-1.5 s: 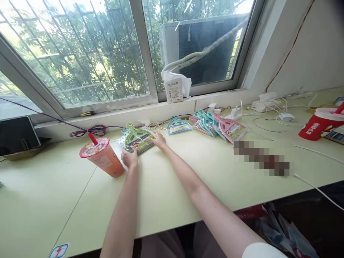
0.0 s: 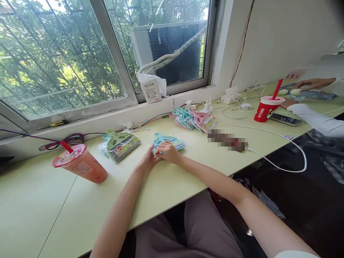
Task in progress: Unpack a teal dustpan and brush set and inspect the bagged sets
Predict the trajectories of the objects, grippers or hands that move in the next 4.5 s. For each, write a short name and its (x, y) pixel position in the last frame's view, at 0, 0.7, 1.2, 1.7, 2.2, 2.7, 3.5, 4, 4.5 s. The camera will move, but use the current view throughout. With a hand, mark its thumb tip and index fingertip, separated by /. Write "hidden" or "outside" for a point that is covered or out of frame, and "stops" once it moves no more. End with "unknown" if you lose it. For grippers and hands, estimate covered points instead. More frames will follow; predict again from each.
teal dustpan: (167, 143) (150, 137) (154, 135) (157, 135) (155, 140) (159, 148) (162, 138) (163, 134) (164, 133)
teal hand brush: (166, 141) (149, 136) (153, 134) (155, 134) (153, 139) (156, 148) (159, 138) (161, 133) (162, 132)
clear plastic bag: (168, 143) (151, 137) (155, 135) (157, 135) (154, 140) (156, 149) (152, 144) (147, 144) (137, 150)
colorful paper label: (175, 144) (156, 141) (160, 140) (163, 140) (163, 141) (165, 148) (168, 138) (168, 134) (169, 133)
left hand: (156, 146)/(161, 147) (149, 148)/(146, 141) (147, 143)/(148, 137) (148, 142)/(154, 143) (135, 140)/(141, 140) (146, 144)/(144, 143) (145, 145)/(144, 148) (145, 147)/(142, 150) (140, 141)/(141, 142)
right hand: (154, 154)/(156, 156) (164, 138)/(164, 144) (165, 137)/(168, 136) (165, 137)/(169, 133) (166, 139)/(167, 134) (167, 143)/(164, 137) (170, 134)/(170, 131) (171, 131)/(171, 129) (169, 131)/(168, 129)

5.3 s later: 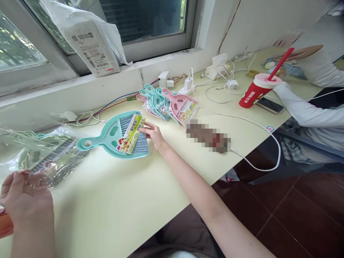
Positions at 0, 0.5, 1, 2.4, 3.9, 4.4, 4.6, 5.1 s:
teal dustpan: (121, 136) (121, 138) (121, 139) (83, 163) (108, 173) (33, 177) (44, 174) (53, 168)
teal hand brush: (117, 135) (116, 138) (116, 139) (83, 156) (109, 174) (131, 151) (136, 139) (141, 135)
clear plastic bag: (43, 159) outside hidden hidden hidden hidden hidden hidden
right hand: (137, 129)/(138, 123) (136, 132)/(137, 126) (137, 133)/(138, 126) (141, 131)/(140, 134) (105, 173)/(108, 164) (127, 146)/(129, 144) (136, 135)/(142, 134) (142, 130)/(148, 131)

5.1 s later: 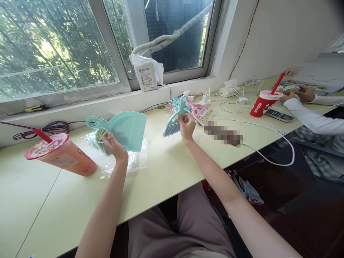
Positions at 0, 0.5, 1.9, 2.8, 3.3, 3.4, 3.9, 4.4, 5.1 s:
teal dustpan: (126, 130) (142, 133) (152, 151) (152, 151) (152, 151) (152, 151) (152, 151) (152, 151) (151, 148)
teal hand brush: (176, 119) (158, 135) (179, 142) (178, 143) (179, 143) (179, 143) (180, 143) (181, 143) (164, 148)
left hand: (108, 134)/(110, 132) (130, 134)/(130, 130) (137, 140)/(140, 138) (135, 137)/(138, 133) (135, 138)/(140, 137) (135, 138)/(140, 138) (136, 140)/(142, 140) (135, 142)/(141, 141) (144, 137)/(142, 138)
right hand: (178, 114)/(180, 117) (158, 130)/(163, 131) (178, 130)/(180, 130) (175, 128)/(174, 129) (174, 129)/(173, 130) (174, 129)/(173, 130) (174, 135)/(178, 133) (177, 136)/(179, 132) (160, 138)/(160, 131)

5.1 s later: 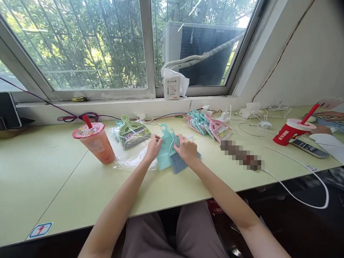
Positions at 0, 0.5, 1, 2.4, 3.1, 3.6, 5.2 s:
teal dustpan: (167, 150) (177, 151) (177, 158) (158, 135) (164, 136) stops
teal hand brush: (178, 154) (177, 149) (177, 153) (156, 132) (162, 134) stops
colorful paper label: hidden hidden hidden (194, 127) (171, 136) (170, 139) (168, 139)
left hand: (162, 139)/(161, 140) (172, 143)/(172, 140) (174, 145)/(174, 146) (153, 136)/(151, 134) (159, 134)/(160, 136) (163, 138)/(160, 136) (163, 143)/(158, 138)
right hand: (177, 144)/(178, 136) (178, 137)/(179, 132) (175, 143)/(176, 141) (194, 129)/(193, 128) (169, 143)/(165, 136) (169, 143)/(167, 136) unknown

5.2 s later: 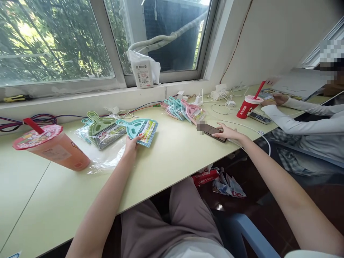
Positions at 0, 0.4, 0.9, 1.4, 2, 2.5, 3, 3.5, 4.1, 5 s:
teal dustpan: (141, 131) (140, 130) (138, 130) (133, 129) (133, 127) (130, 127) (132, 128) stops
teal hand brush: (138, 129) (137, 128) (135, 129) (130, 127) (130, 126) (127, 126) (129, 127) stops
colorful paper label: (147, 131) (146, 131) (145, 131) (140, 128) (140, 127) (137, 127) (138, 128) stops
left hand: (142, 136)/(136, 132) (141, 136)/(135, 133) (140, 136)/(135, 132) (135, 135)/(130, 131) (135, 134)/(130, 128) (132, 134)/(128, 130) (133, 134)/(128, 130) (133, 135)/(129, 130) stops

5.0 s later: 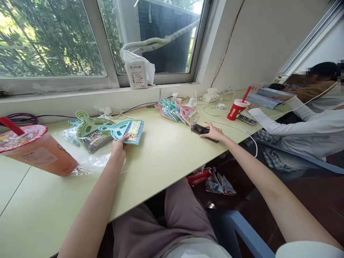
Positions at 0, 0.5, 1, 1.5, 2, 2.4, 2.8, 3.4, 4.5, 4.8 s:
right hand: (200, 135)/(204, 123) (215, 140)/(228, 125) (210, 143)/(222, 126) (214, 141)/(226, 126) (214, 141)/(226, 126) (208, 116)/(215, 107) (197, 108)/(200, 109) (196, 104)/(198, 105) (203, 112)/(207, 112) (213, 125)/(216, 124)

